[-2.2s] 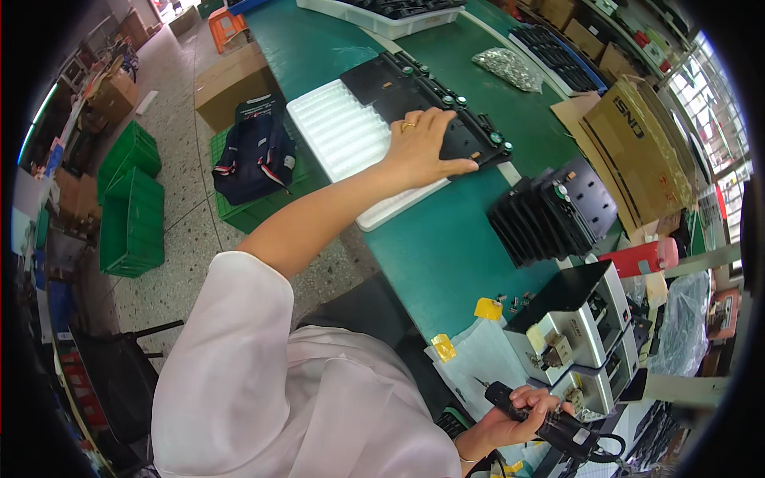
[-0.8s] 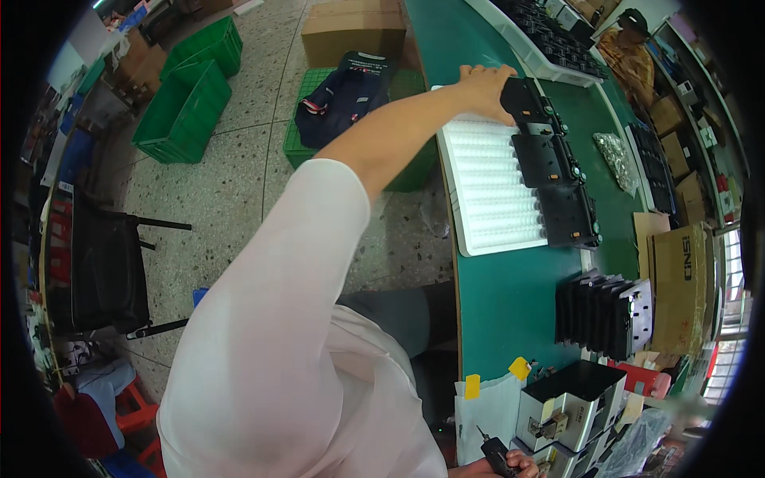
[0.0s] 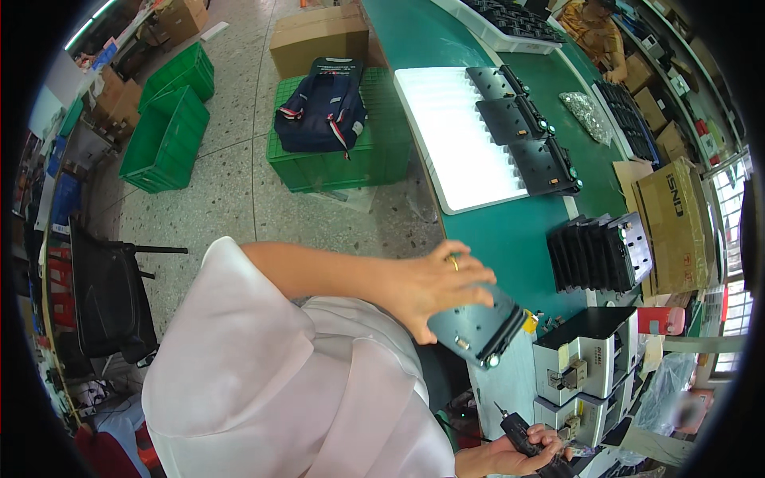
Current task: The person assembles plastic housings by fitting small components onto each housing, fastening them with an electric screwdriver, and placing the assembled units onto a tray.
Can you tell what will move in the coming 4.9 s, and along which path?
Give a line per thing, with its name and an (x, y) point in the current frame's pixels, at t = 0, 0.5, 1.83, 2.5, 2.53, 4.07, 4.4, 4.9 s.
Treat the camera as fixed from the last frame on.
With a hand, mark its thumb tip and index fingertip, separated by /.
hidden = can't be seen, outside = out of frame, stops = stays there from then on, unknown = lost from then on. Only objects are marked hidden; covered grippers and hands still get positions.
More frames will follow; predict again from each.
black electric screwdriver: (535, 452) (544, 462) (601, 448) (607, 437) (608, 435) (569, 454) (567, 460) (564, 464)
black plastic housing with metal fittings: (476, 323) (496, 358) (516, 363) stops
left hand: (432, 336)/(487, 299) (450, 362)/(505, 351) (460, 374)/(505, 354) (460, 372)/(505, 351) (461, 372)/(505, 351) (491, 398)/(496, 393) (484, 394)/(489, 392) (485, 388)/(494, 392)
right hand: (562, 443)/(567, 441) (570, 462)/(571, 458) (613, 419)/(628, 431) (612, 391)/(631, 407) (612, 388)/(632, 404) (578, 434)/(594, 438) (578, 440)/(592, 445) (575, 445)/(589, 449)

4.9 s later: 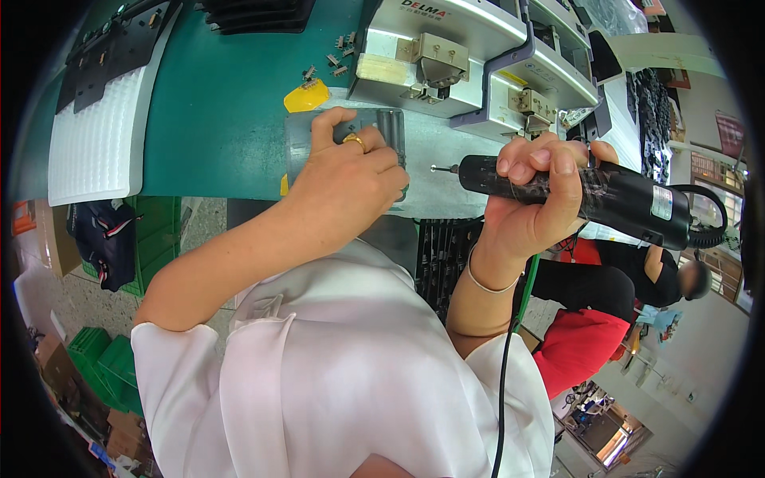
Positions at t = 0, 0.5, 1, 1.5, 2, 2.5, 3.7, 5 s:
black electric screwdriver: (583, 192) (579, 192) (575, 190) (573, 191) (576, 195) (580, 199) (540, 186) (530, 191)
right hand: (568, 155)/(598, 134) (563, 158)/(594, 137) (558, 156)/(588, 139) (555, 153)/(584, 139) (562, 159)/(591, 144) (568, 164)/(598, 149) (505, 142)/(554, 127) (457, 138)/(524, 131)

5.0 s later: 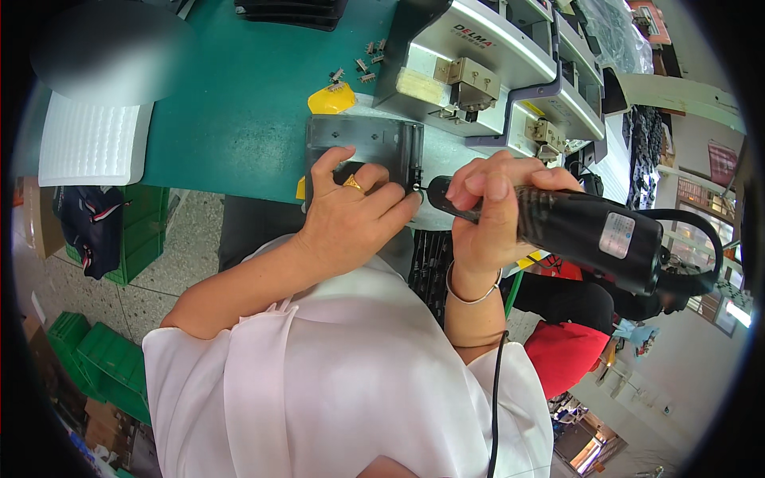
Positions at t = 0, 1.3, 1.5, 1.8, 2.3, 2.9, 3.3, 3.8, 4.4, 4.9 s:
black electric screwdriver: (550, 221) (591, 212) (630, 199) (623, 155) (619, 164) (621, 171) (569, 249) (562, 251) (552, 253) (545, 247)
left hand: (395, 213)/(408, 202) (408, 207)/(412, 199) (408, 207)/(413, 199) (408, 206)/(416, 199) (407, 203)/(414, 199) (404, 197)/(415, 194) (408, 192)/(415, 193) (408, 200)/(404, 204) (414, 199)/(406, 202) (415, 198)/(404, 200)
right hand: (493, 168)/(549, 166) (579, 178)/(614, 165) (638, 163)/(665, 157) (605, 100)/(639, 102) (599, 102)/(637, 107) (597, 127)/(630, 107) (556, 229)/(594, 195) (550, 235)/(586, 205) (521, 224)/(574, 201) (496, 214)/(550, 207)

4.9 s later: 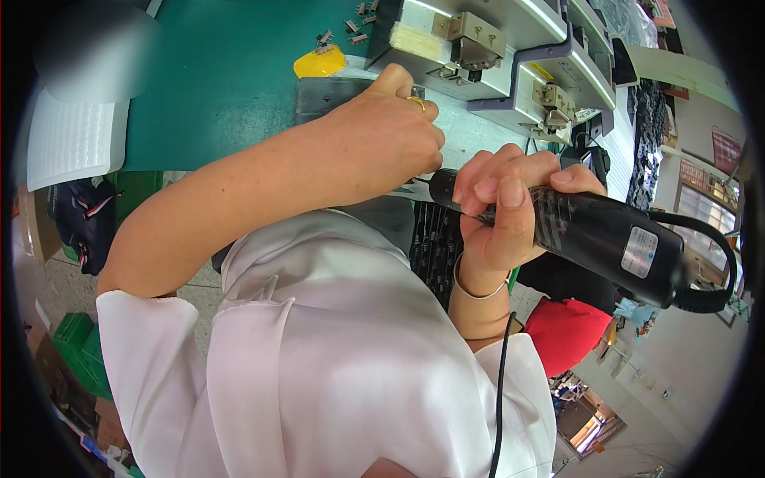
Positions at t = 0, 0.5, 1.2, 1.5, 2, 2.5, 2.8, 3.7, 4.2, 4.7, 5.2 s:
black electric screwdriver: (562, 222) (554, 242) (644, 235) (650, 212) (660, 170) (657, 163) (622, 215) (535, 196) (514, 213) (639, 227) (647, 200)
left hand: (414, 168)/(401, 170) (386, 149)/(409, 140) (405, 181)/(409, 176) (403, 180)/(413, 173) (370, 174)/(388, 160) (312, 181)/(319, 163) (331, 185)/(341, 166) (339, 188)/(355, 175) (348, 183)/(358, 174) (359, 180)/(365, 175) (358, 183)/(365, 174)
right hand: (507, 183)/(566, 177) (518, 199)/(573, 187) (660, 214)/(675, 215) (652, 168)/(673, 179) (646, 129)/(666, 133) (647, 134)/(667, 128) (628, 198)/(658, 170) (444, 152)/(521, 114) (414, 165)/(494, 150) (645, 194)/(664, 201) (651, 162)/(671, 170)

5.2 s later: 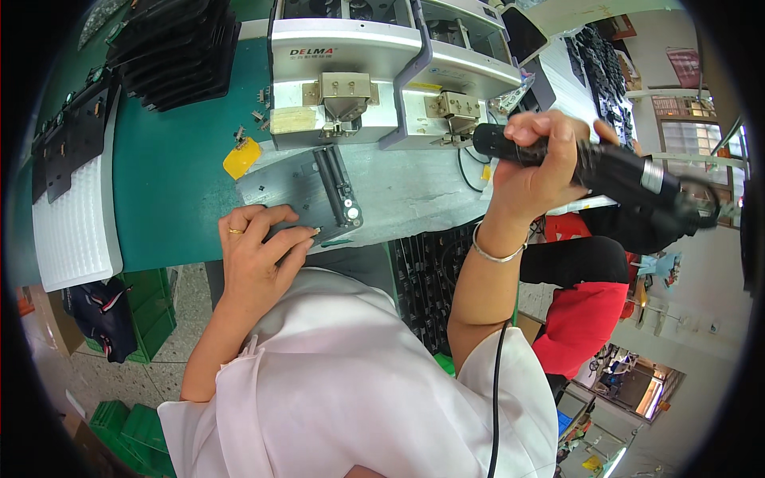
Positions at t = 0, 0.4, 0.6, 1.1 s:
black electric screwdriver: (581, 161) (575, 104) (574, 142) (390, 242)
right hand: (565, 119)/(601, 115) (544, 75)/(568, 58) (554, 116)/(584, 87) (326, 231)/(390, 166)

